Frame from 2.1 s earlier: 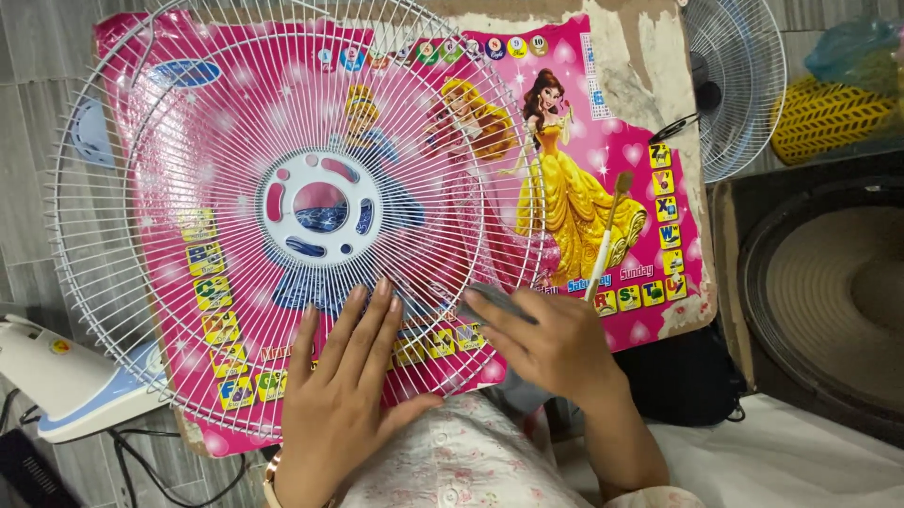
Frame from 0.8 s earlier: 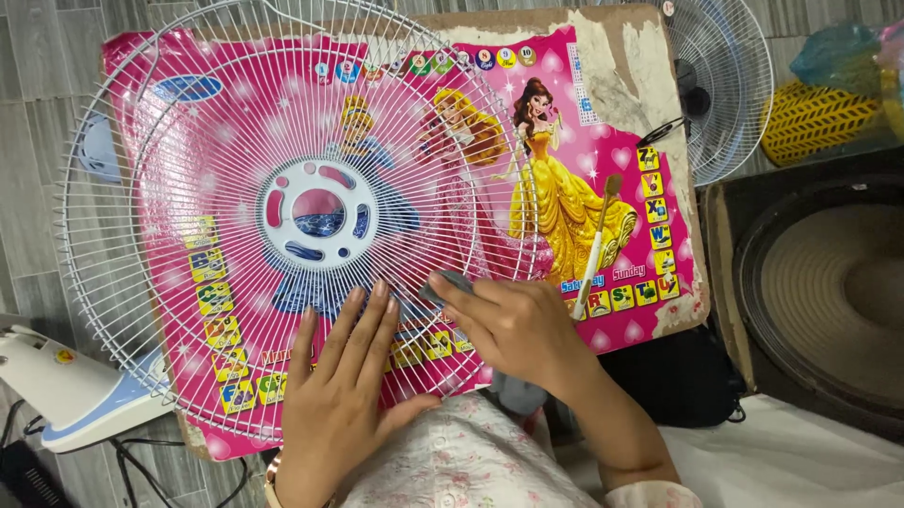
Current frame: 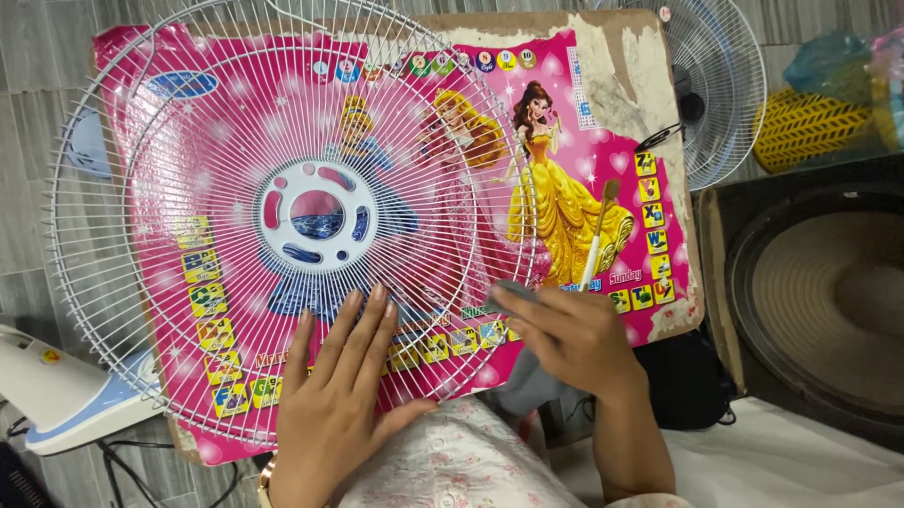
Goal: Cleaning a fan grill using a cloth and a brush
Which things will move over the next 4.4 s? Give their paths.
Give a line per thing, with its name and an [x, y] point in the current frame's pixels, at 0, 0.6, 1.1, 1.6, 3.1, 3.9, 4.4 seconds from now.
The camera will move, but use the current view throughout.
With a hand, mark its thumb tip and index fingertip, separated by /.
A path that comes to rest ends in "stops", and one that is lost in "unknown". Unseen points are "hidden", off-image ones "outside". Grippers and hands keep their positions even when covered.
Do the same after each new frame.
gray cloth: [528, 360] [514, 372] [531, 360] [522, 364] [517, 369] [527, 360] [526, 359]
right hand: [512, 320]/[494, 287] [478, 315]/[455, 281] [511, 313]/[491, 282] [497, 308]/[467, 280] [461, 291]/[439, 258] [478, 285]/[445, 258] [480, 284]/[449, 262]

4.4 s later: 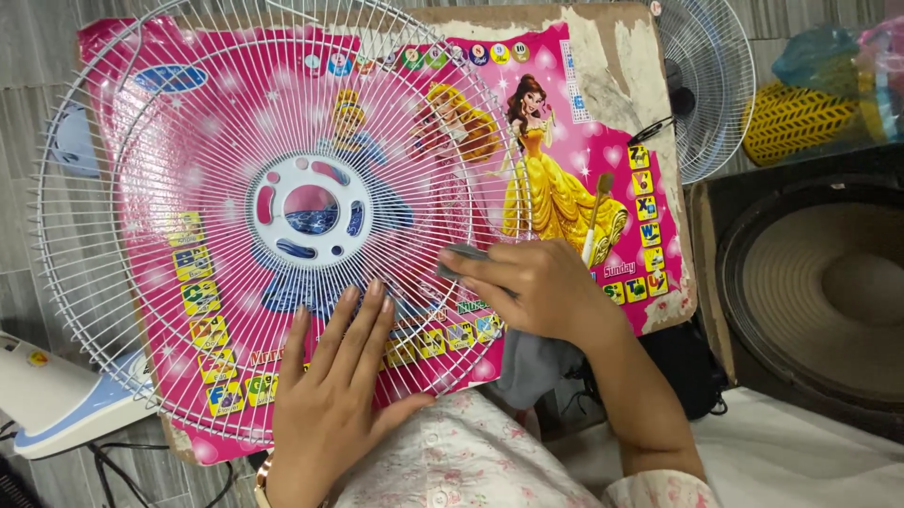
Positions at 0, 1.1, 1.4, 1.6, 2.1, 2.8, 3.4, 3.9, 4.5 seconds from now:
white wire fan grill: [311, 210] [287, 243] [287, 243] [289, 241] [289, 241] [295, 237] [319, 247] stops
gray cloth: [525, 353] [535, 353] [486, 330] [454, 316] [432, 306] [423, 304] [502, 355] [475, 338] [497, 340]
left hand: [442, 397]/[386, 298] [160, 448]/[134, 420] [362, 413]/[345, 347] [408, 357]/[404, 313] [412, 332]/[412, 295] [406, 326]/[403, 298] [412, 342]/[429, 305] [413, 343]/[430, 313] [423, 341]/[427, 305]
right hand: [478, 279]/[448, 257] [522, 345]/[532, 320] [455, 321]/[452, 305] [446, 311]/[439, 298] [448, 321]/[433, 297] [453, 322]/[430, 295] [494, 355]/[489, 335] [471, 335]/[465, 314] [469, 340]/[459, 325]

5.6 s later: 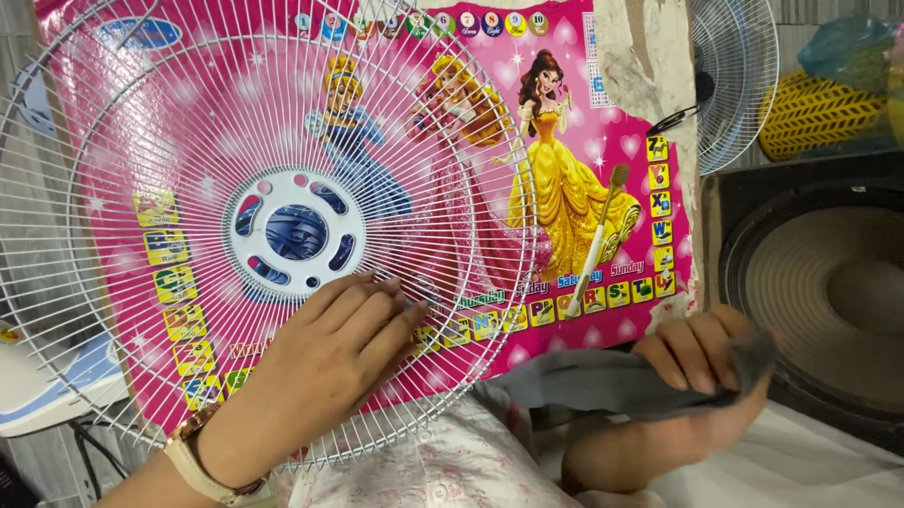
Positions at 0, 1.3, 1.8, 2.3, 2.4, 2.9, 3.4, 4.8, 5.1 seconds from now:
white wire fan grill: [295, 233] [298, 230] [298, 230] [301, 232] [299, 230] [292, 232] [280, 226] [320, 257] [340, 239]
gray cloth: [629, 384] [482, 323] [483, 309] [491, 304] [486, 307] [485, 305] [484, 284] [536, 356] [526, 338]
left hand: [416, 346]/[423, 307] [416, 352]/[425, 298] [416, 356]/[417, 305] [418, 359]/[422, 290] [413, 358]/[422, 289] [417, 355]/[422, 286] [416, 347]/[420, 283] outside/[18, 200] [60, 234]/[28, 199]
right hand: [762, 340]/[752, 345] [471, 342]/[449, 317] [470, 330]/[458, 312] [478, 323]/[472, 308] [471, 321]/[457, 304] [473, 320]/[462, 304] [470, 292]/[460, 277] [533, 349]/[534, 326] [519, 362]/[509, 338]

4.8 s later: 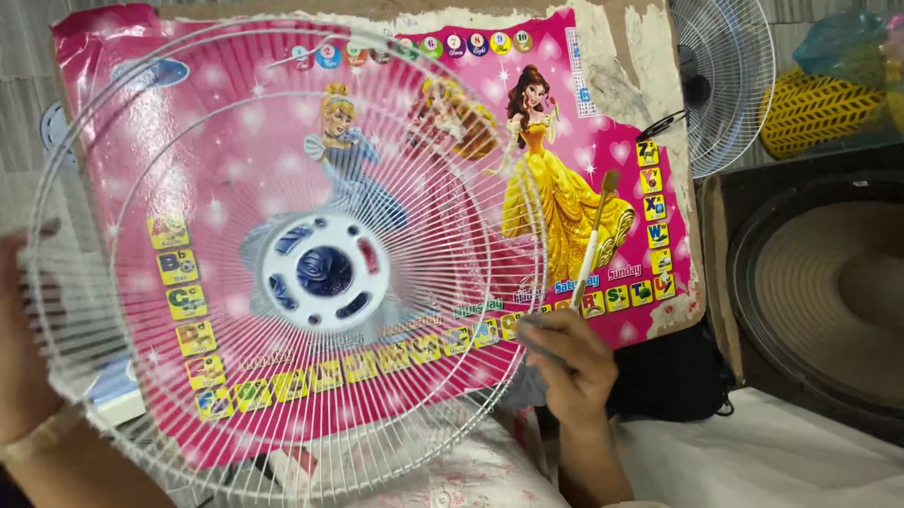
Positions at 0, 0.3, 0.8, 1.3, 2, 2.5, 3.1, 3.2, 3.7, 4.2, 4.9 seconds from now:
white wire fan grill: [323, 271] [340, 252] [345, 250] stops
gray cloth: [534, 360] [522, 342] [464, 365] [450, 372] [466, 380] [521, 389] [502, 373] [472, 375] [451, 366] [441, 360] [442, 388]
left hand: [5, 238]/[44, 226] [82, 257]/[53, 225] [455, 431]/[405, 324] [454, 432]/[407, 326] [452, 428]/[408, 326] [451, 429]/[408, 325] [405, 443]/[360, 351] [404, 443]/[357, 351] stops
right hand: [531, 353]/[530, 330] [516, 366]/[505, 342] [466, 370]/[458, 360] [459, 371]/[454, 365] [465, 377]/[463, 362] [500, 390]/[512, 367] [488, 383]/[490, 366] [457, 386]/[459, 360] [438, 384]/[429, 359] [438, 381]/[424, 359] [436, 401]/[428, 380]

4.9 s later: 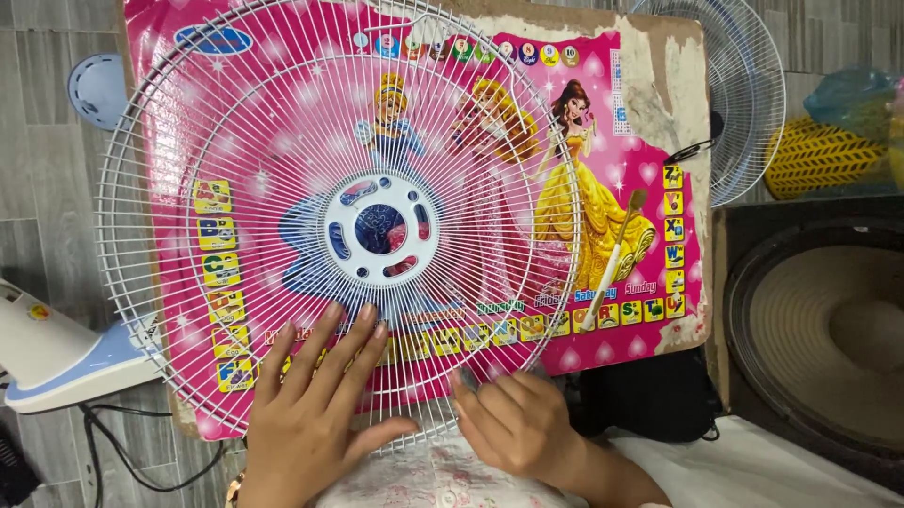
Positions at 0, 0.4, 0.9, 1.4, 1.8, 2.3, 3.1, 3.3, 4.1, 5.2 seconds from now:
gray cloth: [468, 378] [506, 381] [504, 357] [502, 356] [496, 350] [493, 349] [487, 364] [485, 359] [480, 362] [490, 348]
left hand: [427, 426]/[384, 329] [421, 426]/[376, 325] [463, 410]/[436, 326] [462, 411]/[436, 325] [460, 415]/[443, 342] [445, 407]/[435, 358] [443, 403]/[426, 359] [444, 403]/[426, 359] [443, 403]/[427, 363] [442, 403]/[434, 361]
right hand: [459, 391]/[455, 369] [489, 386]/[507, 370] [489, 371]/[482, 353] [485, 370]/[479, 353] [487, 368]/[481, 353] [482, 369]/[477, 353] [471, 382]/[469, 366] [469, 379]/[465, 361] [468, 381]/[460, 366] [500, 371]/[484, 350]

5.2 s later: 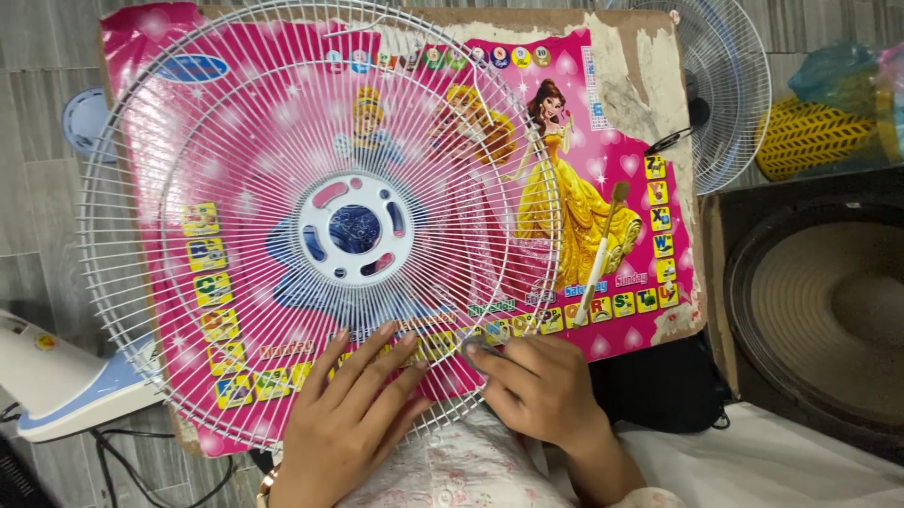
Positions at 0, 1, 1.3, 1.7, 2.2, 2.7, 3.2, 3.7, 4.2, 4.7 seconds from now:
white wire fan grill: [353, 229] [342, 231] [342, 231] [342, 231] [351, 231] [353, 231] [357, 228] [348, 228] [373, 223] [371, 230]
gray cloth: [477, 346] [456, 488] [450, 448] [524, 390] [506, 335] [503, 352] [500, 347] [509, 356] [492, 398] [478, 371]
left hand: [431, 402]/[422, 360] [668, 472]/[677, 444] unknown
right hand: [489, 368]/[472, 348] outside/[394, 481] outside/[385, 479] [543, 396]/[524, 347] [485, 349]/[474, 326] [489, 361]/[476, 345] [487, 357]/[471, 341] [493, 367]/[479, 352] [474, 409]/[470, 396] [470, 387]/[458, 362]

